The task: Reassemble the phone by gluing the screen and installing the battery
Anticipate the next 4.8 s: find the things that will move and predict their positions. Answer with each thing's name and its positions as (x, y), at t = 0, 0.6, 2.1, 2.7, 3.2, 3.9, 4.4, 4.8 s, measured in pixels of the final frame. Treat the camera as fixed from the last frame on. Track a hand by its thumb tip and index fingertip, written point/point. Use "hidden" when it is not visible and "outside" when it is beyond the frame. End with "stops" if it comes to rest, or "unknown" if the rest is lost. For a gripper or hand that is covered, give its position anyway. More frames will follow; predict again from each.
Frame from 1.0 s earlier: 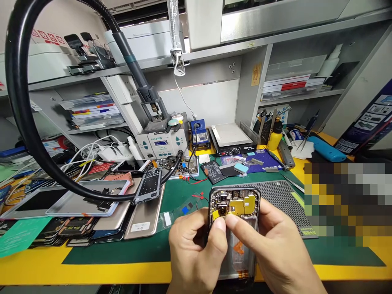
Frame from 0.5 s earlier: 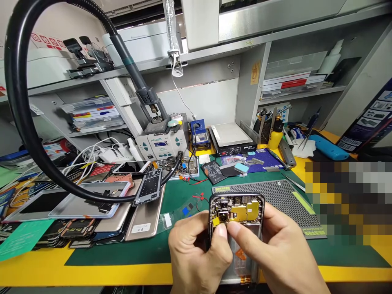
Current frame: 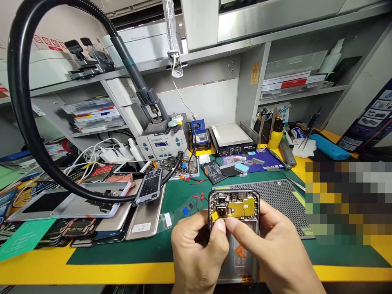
smartphone with back cover removed: (234, 240) (231, 242) (243, 216) (254, 212) (250, 213) (248, 219) (251, 216) (248, 215)
left hand: (223, 219)/(231, 234) (216, 211)/(222, 227) (209, 238)/(193, 194) (221, 226)/(225, 189) (219, 225)/(226, 189) (224, 226)/(226, 197) (227, 226)/(228, 201) (225, 226)/(227, 201)
right hand: (224, 216)/(225, 211) (223, 223)/(219, 205) (258, 208)/(242, 202) (271, 200)/(253, 193) (261, 206)/(265, 213) (262, 207)/(263, 216) (264, 211)/(257, 212) (261, 210)/(254, 211)

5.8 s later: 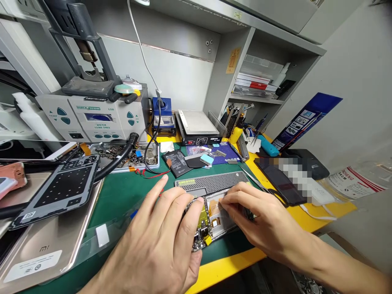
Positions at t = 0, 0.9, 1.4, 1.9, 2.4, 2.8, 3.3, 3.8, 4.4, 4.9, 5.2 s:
smartphone with back cover removed: (218, 216) (216, 218) (216, 217) (215, 219) (219, 214) (221, 213) (222, 213) (221, 212) (222, 212) (223, 212) (227, 216)
left hand: (196, 235)/(201, 205) (193, 235)/(205, 205) (199, 234)/(210, 205) (199, 238)/(206, 204) (197, 234)/(204, 201) (197, 233)/(205, 206) (194, 234)/(205, 209) (192, 231)/(204, 206) (191, 231)/(203, 207) (196, 231)/(207, 206) (204, 235)/(216, 210)
right hand: (229, 204)/(223, 209) (228, 200)/(232, 214) (228, 201)/(224, 204) (228, 201)/(229, 213) (236, 207)/(234, 206) (235, 208)/(227, 202) (237, 208)/(228, 200) (235, 204)/(229, 207) (239, 207)/(231, 203) (240, 204)/(233, 203) (242, 204)/(238, 210)

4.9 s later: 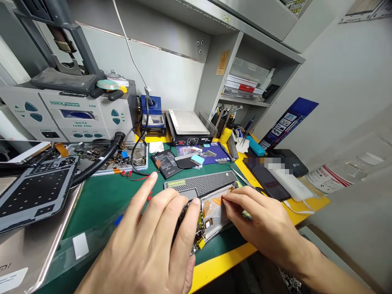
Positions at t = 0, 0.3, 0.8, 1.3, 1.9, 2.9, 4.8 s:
left hand: (185, 234)/(197, 207) (194, 237)/(206, 210) (194, 242)/(204, 211) (191, 242)/(201, 208) (187, 241)/(204, 211) (196, 238)/(206, 203) unknown
right hand: (229, 203)/(223, 202) (231, 203)/(228, 209) (229, 200)/(231, 212) (232, 203)/(231, 211) (227, 203)/(228, 207) (228, 203)/(228, 214) unknown

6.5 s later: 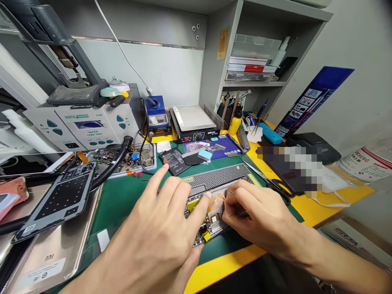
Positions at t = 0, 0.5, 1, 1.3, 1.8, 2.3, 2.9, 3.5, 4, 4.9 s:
right hand: (230, 200)/(236, 214) (230, 202)/(235, 218) (232, 216)/(236, 228) (233, 222)/(236, 232) (242, 237)/(235, 244) (246, 244)/(231, 239) (229, 231)/(216, 231) (261, 221)/(249, 218) (244, 208)/(236, 211) (246, 206)/(237, 212)

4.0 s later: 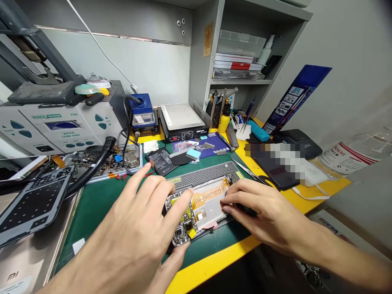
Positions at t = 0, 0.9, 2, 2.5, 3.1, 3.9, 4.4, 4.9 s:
smartphone with back cover removed: (203, 210) (204, 210) (206, 210) (204, 210) (207, 208) (223, 155) (257, 148) (262, 156)
left hand: (187, 235)/(192, 195) (190, 234)/(190, 192) (186, 232)/(191, 192) (186, 232)/(189, 191) (184, 229)/(189, 188) (229, 180)/(204, 112) (247, 155)/(223, 142) (269, 163)/(238, 150)
right hand: (230, 206)/(222, 209) (231, 204)/(223, 210) (233, 209)/(223, 206) (231, 207)/(223, 210) (232, 207)/(225, 206) (250, 206)/(218, 166) (296, 159)/(229, 161) (288, 152)/(224, 165)

